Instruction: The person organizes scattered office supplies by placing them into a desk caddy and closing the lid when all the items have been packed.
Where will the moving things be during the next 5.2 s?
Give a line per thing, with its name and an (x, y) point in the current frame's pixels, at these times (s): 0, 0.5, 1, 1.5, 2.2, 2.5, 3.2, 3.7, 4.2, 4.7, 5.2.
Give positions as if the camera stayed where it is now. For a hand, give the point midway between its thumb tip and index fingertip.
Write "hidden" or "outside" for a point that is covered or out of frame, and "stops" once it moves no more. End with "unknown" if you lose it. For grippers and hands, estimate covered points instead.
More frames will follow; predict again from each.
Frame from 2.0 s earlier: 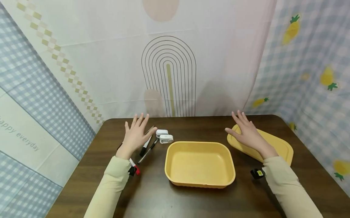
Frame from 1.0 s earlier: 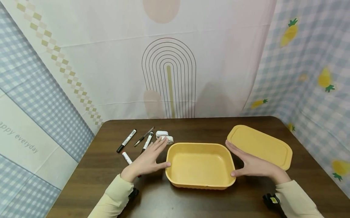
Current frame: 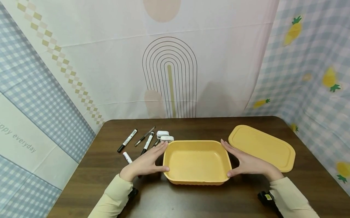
left hand: (170, 155) (170, 155) (165, 147) (145, 131) (125, 130) (123, 132) (125, 137) (126, 141) stops

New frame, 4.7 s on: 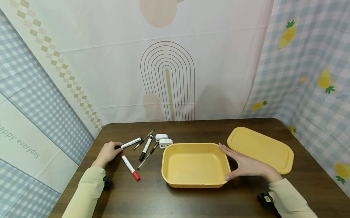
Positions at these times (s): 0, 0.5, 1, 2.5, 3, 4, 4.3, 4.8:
white marker with black cap: (128, 144) (127, 144) (126, 138) (150, 125) (164, 126) (185, 135) (189, 141) (194, 149)
left hand: (124, 147) (124, 146) (123, 142) (146, 128) (159, 129) (180, 136) (184, 140) (188, 148)

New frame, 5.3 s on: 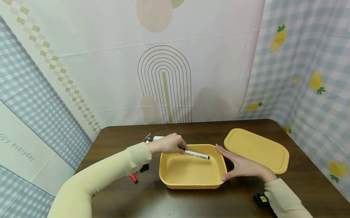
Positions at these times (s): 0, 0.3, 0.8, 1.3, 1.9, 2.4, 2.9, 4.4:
left hand: (188, 152) (188, 155) (189, 155) (188, 155) (188, 156) (186, 152) (188, 150) (156, 131)

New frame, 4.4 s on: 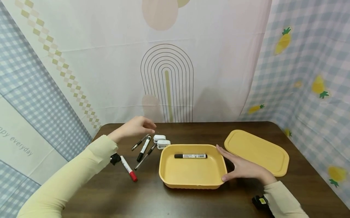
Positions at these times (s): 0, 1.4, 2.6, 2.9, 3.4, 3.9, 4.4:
left hand: (157, 130) (128, 139) (127, 157) (127, 159) (127, 162) (127, 166) (126, 167)

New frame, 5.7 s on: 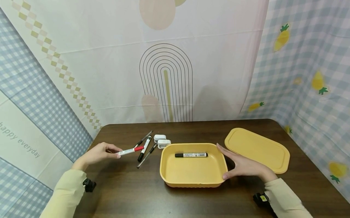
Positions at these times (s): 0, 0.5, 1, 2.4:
white marker with red cap: (130, 151) (128, 147) (135, 138) (159, 114)
left hand: (123, 154) (121, 150) (128, 142) (150, 120)

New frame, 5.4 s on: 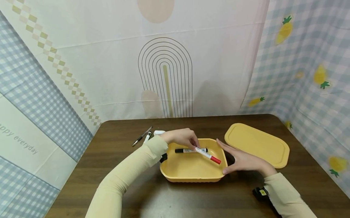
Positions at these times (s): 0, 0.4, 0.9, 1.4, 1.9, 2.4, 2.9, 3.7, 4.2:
white marker with red cap: (207, 156) (207, 161) (208, 165) (208, 165) (208, 165) (196, 169) stops
left hand: (199, 150) (198, 154) (199, 158) (199, 159) (200, 158) (203, 151) (204, 145) (186, 121) (172, 112)

